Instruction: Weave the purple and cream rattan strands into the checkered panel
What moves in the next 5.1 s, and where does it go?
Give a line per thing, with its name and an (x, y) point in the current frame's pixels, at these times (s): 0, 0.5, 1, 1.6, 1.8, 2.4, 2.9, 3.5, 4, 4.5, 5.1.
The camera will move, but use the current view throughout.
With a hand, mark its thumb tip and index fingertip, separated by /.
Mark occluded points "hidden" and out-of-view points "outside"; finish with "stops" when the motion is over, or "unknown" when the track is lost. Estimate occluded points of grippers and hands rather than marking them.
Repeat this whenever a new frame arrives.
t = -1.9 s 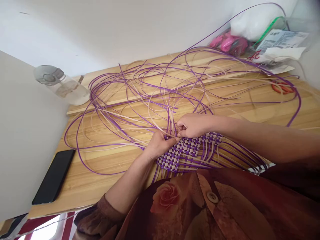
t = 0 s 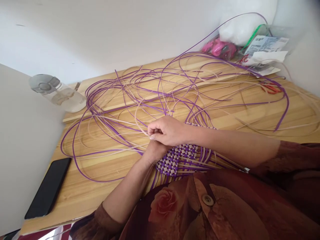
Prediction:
purple and cream woven panel: (180, 154) (181, 152) (181, 151) (182, 151) (182, 151) (183, 152) (183, 153) (183, 154) (182, 153) (184, 146) (182, 150)
left hand: (176, 142)/(174, 135) (179, 141)/(179, 139) (178, 140)/(178, 141) (177, 142)/(178, 146) (179, 151)/(180, 145) (176, 147)/(177, 144) (177, 149)/(178, 145) (179, 148)/(178, 145) (178, 147)/(176, 142) (179, 144)/(175, 143) (178, 142)/(176, 140)
right hand: (153, 136)/(154, 138) (176, 132)/(180, 133) (180, 134)/(181, 133) (182, 127)/(184, 130) (183, 128)/(189, 131) (180, 140)/(178, 143) (182, 138)/(179, 142) (180, 143)/(181, 145) (177, 133)/(180, 134) unknown

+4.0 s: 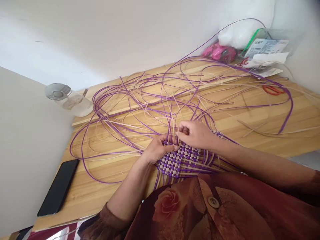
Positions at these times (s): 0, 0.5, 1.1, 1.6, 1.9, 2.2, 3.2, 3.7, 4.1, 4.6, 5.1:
purple and cream woven panel: (184, 155) (185, 148) (184, 152) (183, 150) (183, 151) (183, 152) stops
cream rattan strand: (177, 123) hidden hidden hidden hidden hidden (173, 123) (176, 124) (172, 124) (192, 109) (215, 108)
purple rattan strand: hidden hidden (196, 111) (192, 103) (192, 147) (227, 119) (218, 113) (215, 111) (217, 112) (216, 113) (221, 118)

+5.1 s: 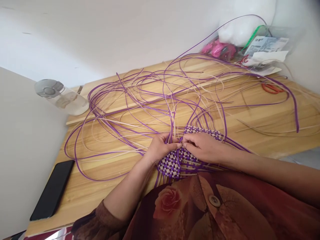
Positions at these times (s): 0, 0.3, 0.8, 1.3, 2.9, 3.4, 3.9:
cream rattan strand: (216, 107) (223, 113) (228, 116) (226, 118) hidden (193, 144) (183, 140)
purple rattan strand: (224, 117) (225, 119) (228, 122) (231, 125) hidden (188, 99) (188, 99)
right hand: (185, 144)/(189, 149) (186, 146)/(189, 151) (187, 148)/(193, 153) (186, 168)/(192, 167) unknown

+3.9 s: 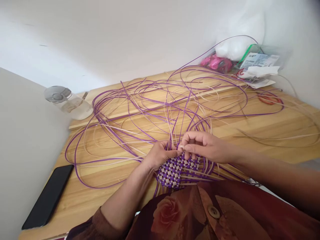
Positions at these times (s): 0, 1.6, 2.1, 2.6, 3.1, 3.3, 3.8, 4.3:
cream rattan strand: (183, 147) (182, 83) (168, 104) (157, 122) (147, 138) (145, 137) (144, 138) hidden
purple rattan strand: (187, 107) hidden hidden hidden hidden hidden (178, 160) (181, 168)
left hand: (182, 153)/(177, 152) (183, 153)/(178, 153) (183, 152)/(178, 152) (183, 153)/(180, 153) (184, 156)/(182, 148) (182, 152)/(180, 146) (180, 149)/(179, 150) (180, 148)/(177, 150)
right hand: (185, 147)/(186, 150) (177, 28)/(172, 37) unknown

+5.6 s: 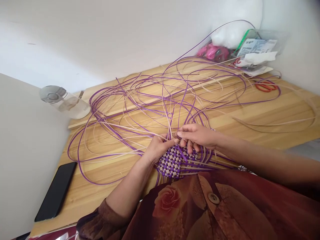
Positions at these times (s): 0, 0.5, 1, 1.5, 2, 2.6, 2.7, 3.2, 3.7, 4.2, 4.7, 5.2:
purple and cream woven panel: (183, 155) (185, 148) (184, 153) stops
purple rattan strand: (181, 113) (190, 99) hidden hidden hidden hidden hidden hidden hidden hidden hidden hidden
cream rattan strand: hidden hidden (164, 117) (171, 115) (189, 110) (195, 119) (196, 119) (191, 117) (195, 146) (197, 150) (176, 160) (175, 156)
left hand: (180, 140)/(181, 140) (179, 142)/(176, 144) (176, 150)/(175, 147) (176, 148)/(174, 144) (176, 145)/(175, 145) (177, 145)/(176, 146) (176, 145)/(176, 146) (177, 145)/(175, 145) (178, 144)/(174, 145) (179, 145)/(176, 144) (179, 145)/(175, 141) (178, 143)/(176, 145)
right hand: (176, 135)/(178, 139) (188, 102)/(193, 106) (167, 141)/(168, 139) (174, 129)/(171, 127) (181, 132)/(174, 131) (175, 152)/(168, 142) (177, 149)/(169, 143) (177, 152)/(183, 147) (181, 129)/(180, 133) (175, 129)/(173, 131) (182, 141)/(185, 145) (180, 145)/(186, 150)

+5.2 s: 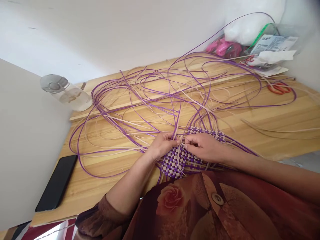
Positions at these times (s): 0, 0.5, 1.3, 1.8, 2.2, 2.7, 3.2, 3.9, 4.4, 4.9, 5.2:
cream rattan strand: (179, 156) (188, 148) (206, 145) (201, 147) (198, 148) (193, 150) (186, 139) hidden hidden hidden (164, 130)
right hand: (185, 145)/(191, 150) (192, 150)/(197, 154) (183, 141)/(184, 142) unknown

